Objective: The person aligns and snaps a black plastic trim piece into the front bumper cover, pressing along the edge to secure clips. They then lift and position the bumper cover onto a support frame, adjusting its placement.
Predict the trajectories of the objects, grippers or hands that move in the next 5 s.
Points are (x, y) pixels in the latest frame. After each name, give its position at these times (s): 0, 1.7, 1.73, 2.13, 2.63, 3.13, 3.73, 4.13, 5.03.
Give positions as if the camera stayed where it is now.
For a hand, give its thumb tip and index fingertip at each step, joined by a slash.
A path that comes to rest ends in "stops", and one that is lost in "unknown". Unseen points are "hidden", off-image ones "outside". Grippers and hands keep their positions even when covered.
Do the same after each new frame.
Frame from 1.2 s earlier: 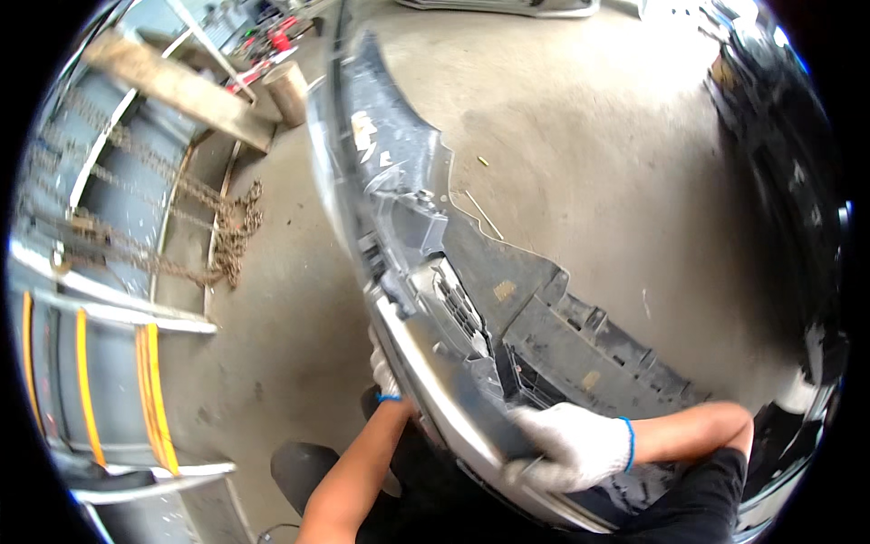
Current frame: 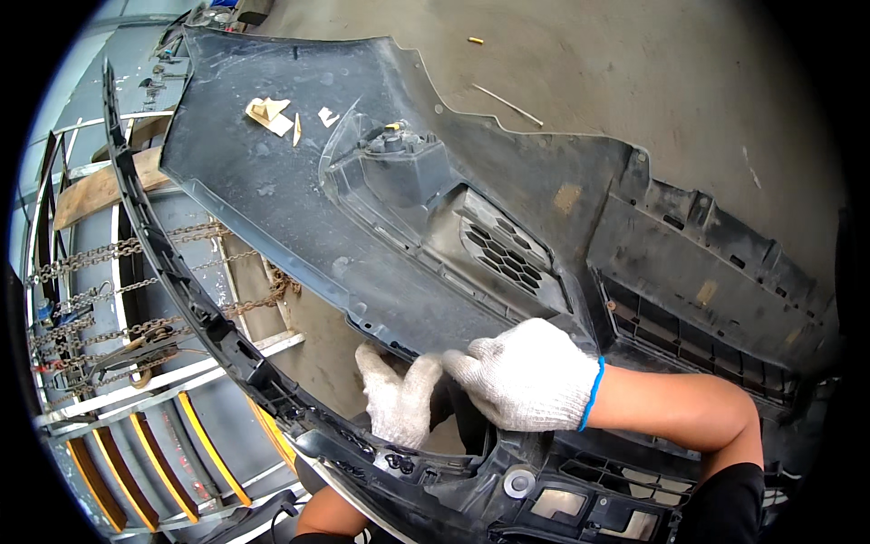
dark front bumper cover: (557, 306) (522, 232) (524, 234) (554, 281) (562, 315) (561, 267) (566, 322) (549, 325) (494, 420)
black plastic grille trim with long arm: (435, 483) (423, 445) (425, 445) (426, 468) (420, 481) (416, 471) (427, 482) (427, 471) (446, 452)
left hand: (429, 359)/(396, 336) (365, 307)/(373, 314) (365, 307)/(372, 313) (357, 316)/(369, 321) (376, 327)/(365, 321) (349, 308)/(368, 313) (397, 317)/(376, 314) (399, 325)/(385, 319) (405, 321)/(384, 308)
right hand: (480, 389)/(473, 367) (384, 332)/(391, 322) (383, 330)/(389, 321) (348, 367)/(355, 353) (390, 387)/(392, 357) (457, 372)/(452, 349) (465, 385)/(466, 373) (460, 387)/(458, 366) outside

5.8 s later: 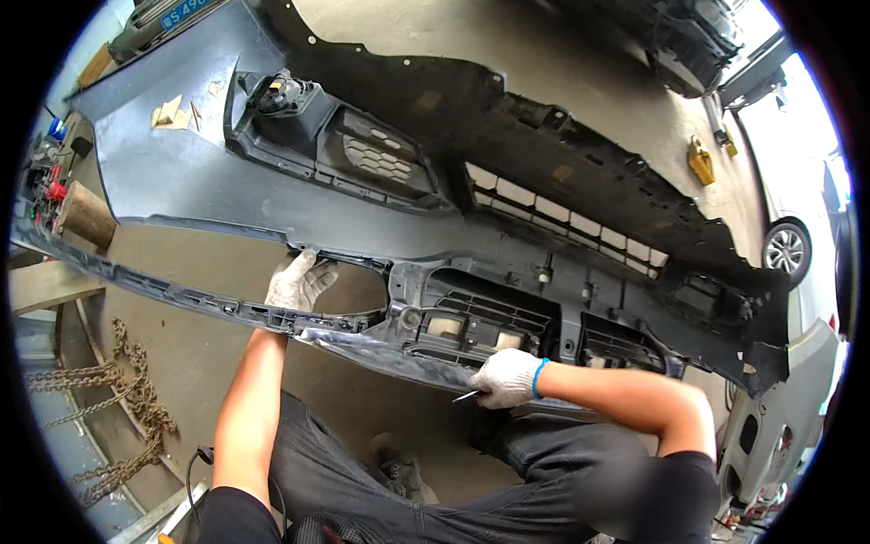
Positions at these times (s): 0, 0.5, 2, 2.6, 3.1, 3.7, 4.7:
dark front bumper cover: (455, 224) (449, 210) (446, 213) (445, 212) (440, 210) (438, 221) (430, 219)
black plastic grille trim with long arm: (387, 340) (383, 338) (381, 341) (380, 338) (376, 339) (376, 341) (367, 339)
left hand: (308, 251)/(317, 244) (312, 252)/(320, 249) (323, 261)/(332, 256) (323, 264)/(330, 255) (331, 262)/(337, 261) (299, 242)/(307, 256) (258, 225)/(263, 228)
right hand: (485, 403)/(486, 392) (413, 261)/(408, 254) (388, 265)/(379, 268) (378, 267)/(379, 267) (385, 266)/(386, 266) (373, 276)/(372, 269) (363, 284)/(347, 262)

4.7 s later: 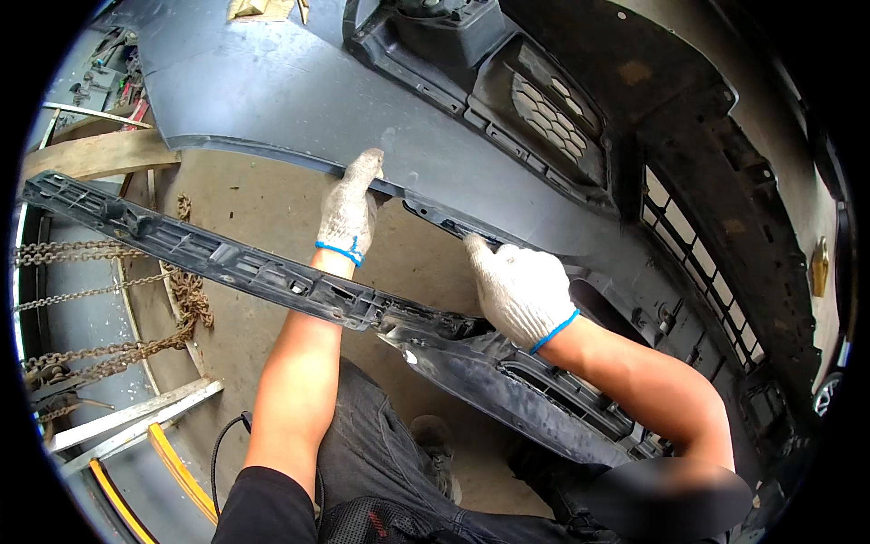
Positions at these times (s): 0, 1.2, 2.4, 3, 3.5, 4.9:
dark front bumper cover: (605, 231) (614, 229) (615, 217) (620, 195) (618, 210) (610, 216)
thin screwdriver: hidden hidden hidden (469, 170) (465, 173) (440, 167)
left hand: (371, 152)/(378, 156) (368, 171)/(372, 170) (363, 178)/(373, 177) (400, 184)/(414, 199) (403, 191)/(422, 214) (397, 195)/(415, 216)
right hand: (490, 276)/(479, 239) (475, 262)/(476, 249) (502, 253)/(491, 234) (478, 167)/(480, 153) (463, 162)/(463, 167) (436, 148)/(445, 153)

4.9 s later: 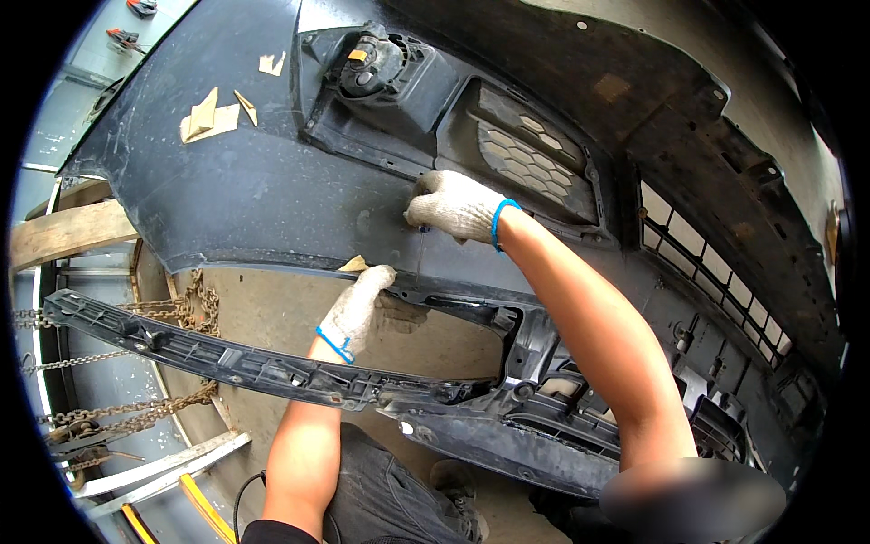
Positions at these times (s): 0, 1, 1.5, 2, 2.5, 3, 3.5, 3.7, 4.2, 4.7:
dark front bumper cover: (605, 252) (607, 260) (602, 256) (597, 252) (609, 255) (617, 267) (594, 265) stops
black plastic grille trim with long arm: (476, 408) (485, 409) (484, 408) (483, 408) (480, 410) (502, 417) (462, 413) (448, 405) stops
thin screwdriver: (421, 234) (424, 243) (421, 247) (424, 252) (435, 253) (403, 238) (377, 225) stops
left hand: (384, 268)/(408, 281) (386, 269)/(410, 281) (386, 266)/(412, 279) (385, 264)/(413, 277) (390, 266)/(410, 276) (397, 273)/(412, 281) (349, 245)/(376, 263) (348, 248)/(371, 264) stops
right hand: (414, 217)/(426, 217) (410, 210)/(427, 199) (414, 186)/(406, 193) (423, 164)/(409, 184) (448, 160)/(439, 174) (435, 213)/(453, 214) (389, 198)/(399, 194) (379, 202)/(386, 190) (390, 203)/(398, 201) (386, 202)/(394, 203)

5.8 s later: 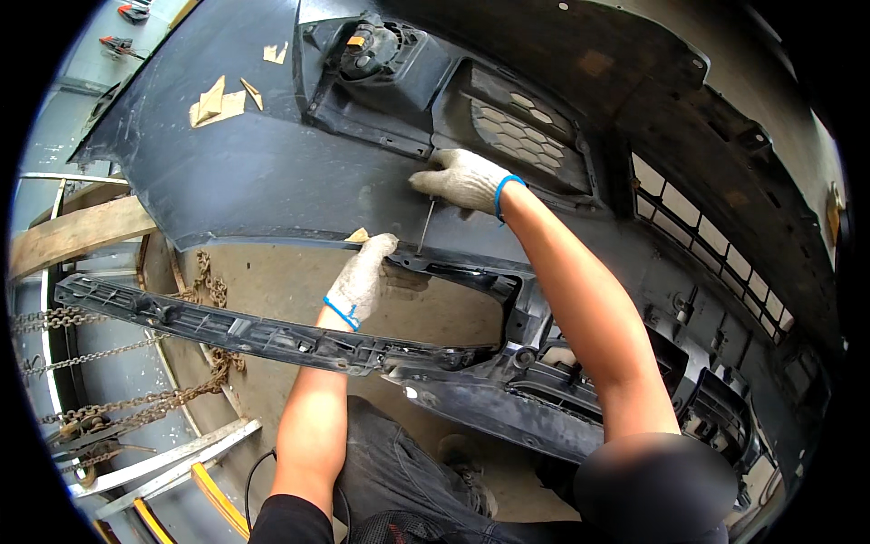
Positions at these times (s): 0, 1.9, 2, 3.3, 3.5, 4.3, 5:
dark front bumper cover: (605, 224) (604, 224) (604, 224) (608, 229) (605, 226) (601, 229) (603, 201)
thin screwdriver: (431, 211) (434, 200) (433, 199) (436, 203) (440, 207) (446, 198) (571, 254)
left hand: (385, 235)/(414, 253) (390, 232)/(418, 249) (391, 233)/(419, 250) (391, 231)/(416, 241) (389, 233)/(412, 240) (393, 231)/(417, 242) (412, 250)/(423, 251)
right hand: (419, 188)/(427, 182) (424, 176)/(434, 182) (424, 175)/(436, 181) (430, 180)/(434, 175) (434, 185)/(442, 180) (444, 161)/(438, 152) (528, 205)/(516, 199)

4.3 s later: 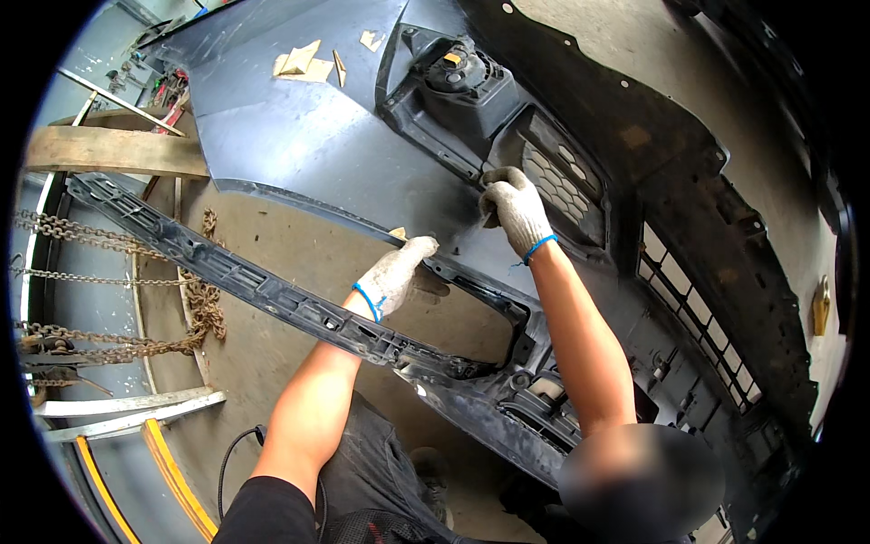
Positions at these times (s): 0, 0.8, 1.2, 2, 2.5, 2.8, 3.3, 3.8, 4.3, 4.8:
dark front bumper cover: (609, 279) (616, 255) (610, 281) (603, 286) (611, 287) (612, 287) (609, 289) (609, 285) (610, 283) (593, 239)
thin screwdriver: (481, 222) (581, 295) (552, 309) (532, 317) (544, 312) (547, 311) (545, 309) (536, 307) hidden hidden
left hand: (427, 239)/(443, 256) (442, 261)/(446, 265) (413, 233)/(425, 229) (405, 209)/(412, 209) (432, 262)/(429, 258) (431, 261)/(423, 245) (430, 262)/(430, 253) (429, 267)/(428, 255) (430, 271)/(425, 264) (443, 268)/(439, 267)
right hand: (490, 189)/(484, 179) (554, 245)/(543, 238) (483, 295)/(487, 293) (470, 296)/(475, 294) (481, 296)/(486, 297) (477, 297)/(483, 297) (475, 295)/(481, 295) (469, 298)/(474, 299) (446, 251)/(465, 253) (401, 249)/(410, 239)

